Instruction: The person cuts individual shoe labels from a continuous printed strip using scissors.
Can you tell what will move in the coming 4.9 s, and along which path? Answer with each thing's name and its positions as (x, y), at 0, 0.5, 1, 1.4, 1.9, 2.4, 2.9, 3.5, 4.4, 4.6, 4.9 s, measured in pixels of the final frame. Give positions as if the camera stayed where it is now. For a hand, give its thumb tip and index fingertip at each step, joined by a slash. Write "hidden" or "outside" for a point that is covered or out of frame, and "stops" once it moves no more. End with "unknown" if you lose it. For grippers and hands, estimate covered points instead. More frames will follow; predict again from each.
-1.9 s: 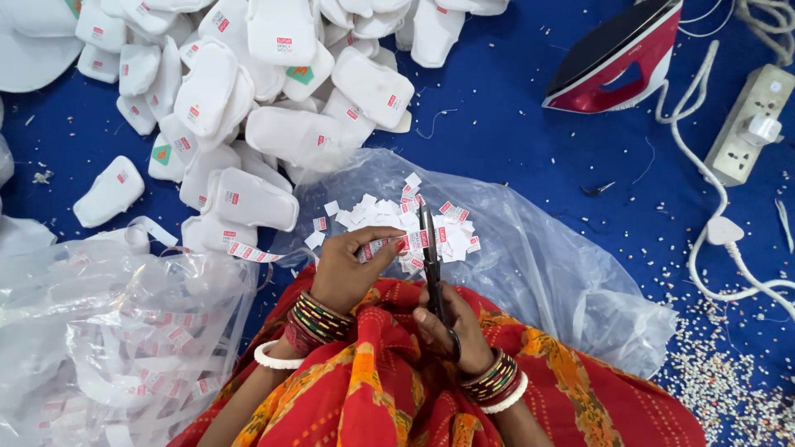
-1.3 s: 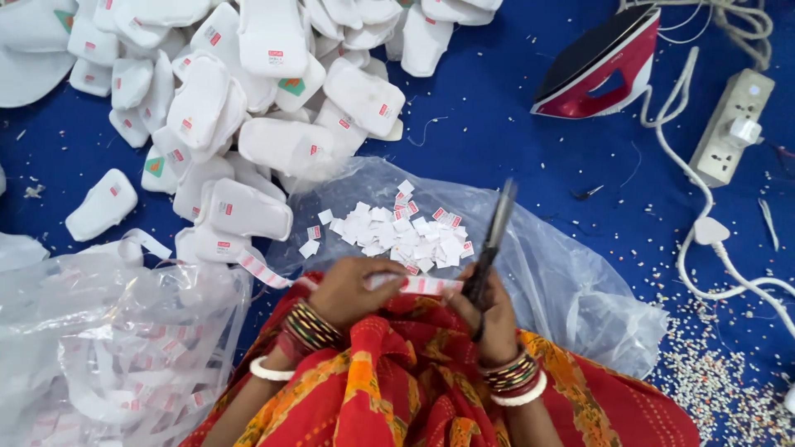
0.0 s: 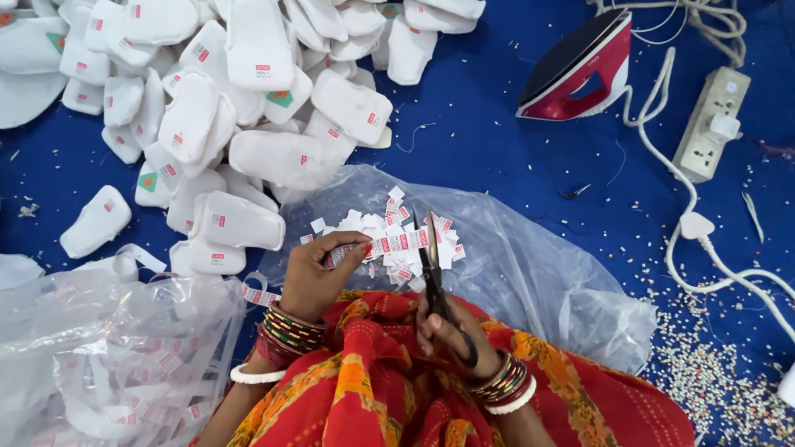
black-handled scissors: (434, 283) (435, 278) (434, 275) (418, 299) (420, 277) (427, 275) (475, 275) (442, 292) (440, 295) (442, 286) (442, 280)
white label strip with red print: (350, 251) (355, 254) (354, 255) (344, 248) (354, 256) (363, 260) (394, 306) (352, 232) (358, 244) (364, 248) (367, 256)
left hand: (364, 251)/(366, 242) (368, 254)/(370, 246) (367, 254)/(370, 247) (357, 246)/(359, 240) (371, 255)/(373, 248) (376, 259)/(379, 251) (387, 305)/(393, 293) (351, 235)/(348, 225) (370, 238)/(370, 231) (377, 247)/(377, 240) (381, 254)/(381, 246)
right hand: (430, 317)/(418, 314) (433, 311)/(421, 311) (424, 317)/(423, 311) (419, 334)/(414, 334) (415, 315)/(409, 312) (412, 317)/(420, 308) (441, 311)/(452, 290) (433, 333)/(435, 317) (435, 332)/(425, 319) (437, 323)/(426, 311) (436, 315)/(428, 308)

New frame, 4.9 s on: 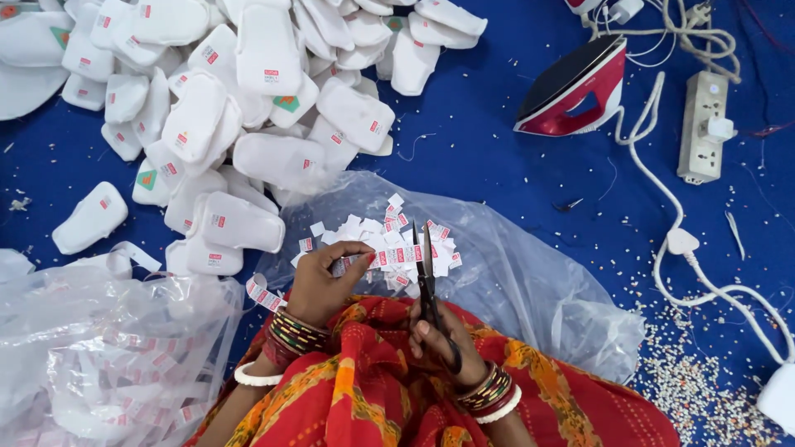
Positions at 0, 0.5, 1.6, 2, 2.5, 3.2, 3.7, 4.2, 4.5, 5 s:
black-handled scissors: (427, 288) (425, 288) (435, 284) (475, 275) (423, 285) (430, 279) (419, 283) (419, 282) (422, 291) (412, 286)
white label strip with red print: (354, 262) (352, 263) (382, 293) (349, 246) (343, 249) (345, 259) (353, 263) (350, 263) (347, 259) (355, 264)
left hand: (368, 260)/(368, 252) (366, 261)/(366, 254) (392, 290)/(394, 282) (358, 250)/(363, 242) (354, 250)/(357, 242) (358, 260)/(359, 251) (367, 261)/(369, 253) (368, 262)/(369, 252) (365, 260)/(367, 250) (376, 263)/(379, 253)
right hand: (420, 322)/(412, 315) (411, 328)/(413, 322) (410, 315)/(414, 300) (449, 307)/(455, 290) (411, 322)/(409, 310) (412, 320)/(418, 310) (405, 321)/(406, 308) (401, 327)/(408, 317) (405, 333)/(411, 322) (396, 326)/(401, 314)

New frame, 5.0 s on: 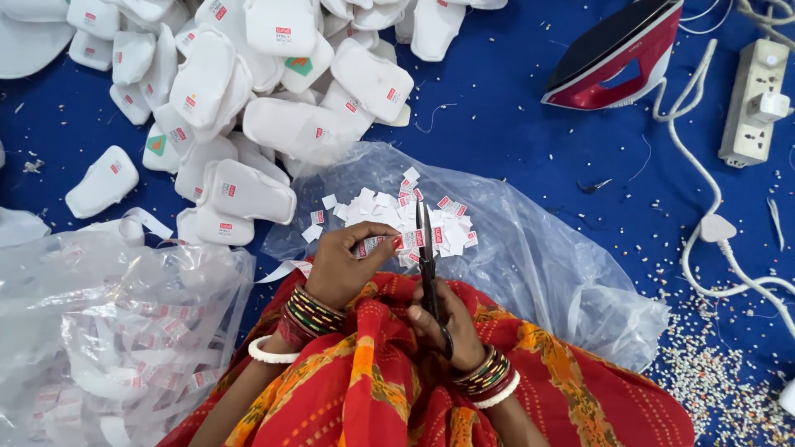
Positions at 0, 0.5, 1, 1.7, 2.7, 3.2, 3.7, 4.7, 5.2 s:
black-handled scissors: (429, 269) (468, 254) (427, 292) (436, 264) (442, 269) (426, 265) (456, 258) (444, 269) (443, 266)
white label strip with red print: (370, 246) (402, 282) (347, 218) (365, 240) (361, 239) (372, 242) (400, 279) (360, 232) (365, 237)
left hand: (393, 246)/(395, 234) (416, 286)/(420, 276) (363, 218)/(366, 210) (384, 240)/(388, 231) (380, 239)/(383, 229) (393, 245)/(395, 232) (409, 280)/(414, 269) (377, 231)/(377, 220) (384, 237)/(385, 226)
right hand: (410, 310)/(416, 298) (435, 289)/(444, 273) (421, 329)/(421, 310) (420, 305)/(422, 292) (423, 310)/(428, 299) (410, 309)/(415, 298) (427, 293)/(435, 279) (434, 308)/(427, 299) (432, 304)/(428, 296)

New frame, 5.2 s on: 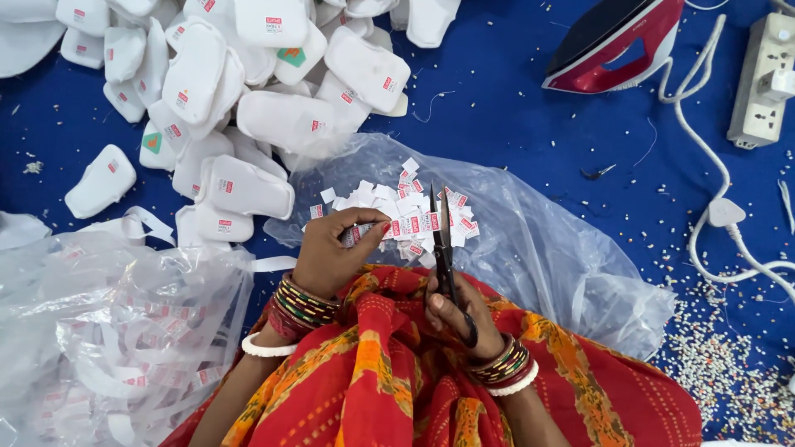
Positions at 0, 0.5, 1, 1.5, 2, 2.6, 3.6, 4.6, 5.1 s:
black-handled scissors: (443, 258) (442, 258) (438, 268) (425, 275) (427, 261) (427, 260) (422, 262) (449, 260) (497, 236)
white label strip with red print: (363, 231) (364, 232) (357, 229) (356, 229) (367, 237) (367, 237) (378, 239) (314, 207) (350, 238)
left hand: (382, 230)/(383, 219) (384, 232)/(385, 221) (376, 225)/(378, 215) (375, 224)/(379, 215) (389, 235)/(390, 224) (387, 234)/(389, 224) (402, 237)/(404, 225) (402, 132)/(394, 126) (457, 252)/(458, 242)
right hand: (433, 297)/(429, 289) (430, 297)/(428, 289) (425, 308)/(425, 300) (418, 314)/(413, 308) (416, 305)/(415, 298) (413, 311)/(417, 302) (405, 309)/(411, 301) (434, 292)/(434, 287) (461, 267)/(471, 251)

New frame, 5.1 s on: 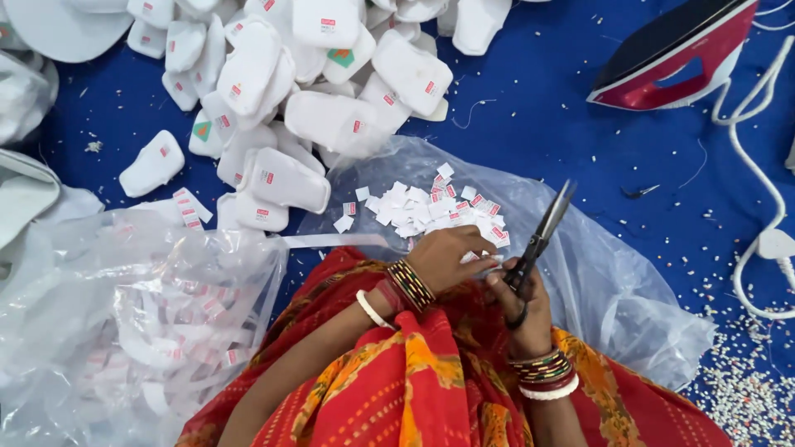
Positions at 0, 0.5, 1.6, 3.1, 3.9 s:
black-handled scissors: (532, 252) (525, 252) (471, 267) (462, 268) (479, 285)
white label strip with red print: (385, 242) (402, 264) (404, 232) (416, 237) (391, 205)
left hand: (491, 264)/(492, 254) (492, 271)/(488, 257) (426, 230)/(430, 223) (440, 238)/(444, 229) (411, 207)/(414, 199)
right hand: (492, 280)/(504, 265) (484, 280)/(493, 265) (462, 307)/(456, 298) (444, 310)/(450, 301) (469, 319)/(468, 302)

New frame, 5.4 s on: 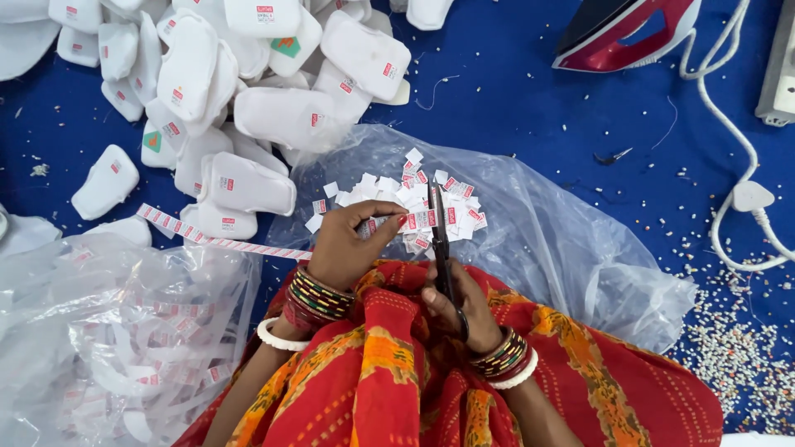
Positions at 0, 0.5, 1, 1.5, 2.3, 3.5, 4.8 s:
black-handled scissors: (441, 250) (442, 250) (436, 262) (431, 251) (474, 275) (451, 261) (432, 252)
white label strip with red print: (374, 225) (378, 226) (378, 225) (385, 225) (349, 202) (360, 218) (381, 227)
left hand: (398, 223)/(401, 211) (401, 225)/(403, 213) (401, 221)/(405, 209) (408, 225)/(412, 212) (369, 203)/(372, 195) (379, 215)/(380, 207) (405, 222)/(407, 210)
right hand: (425, 293)/(429, 278) (424, 292)/(429, 279) (424, 304)/(425, 290) (414, 299)/(421, 286) (460, 303)/(459, 284) (433, 300)/(434, 289) (420, 301)/(422, 290)

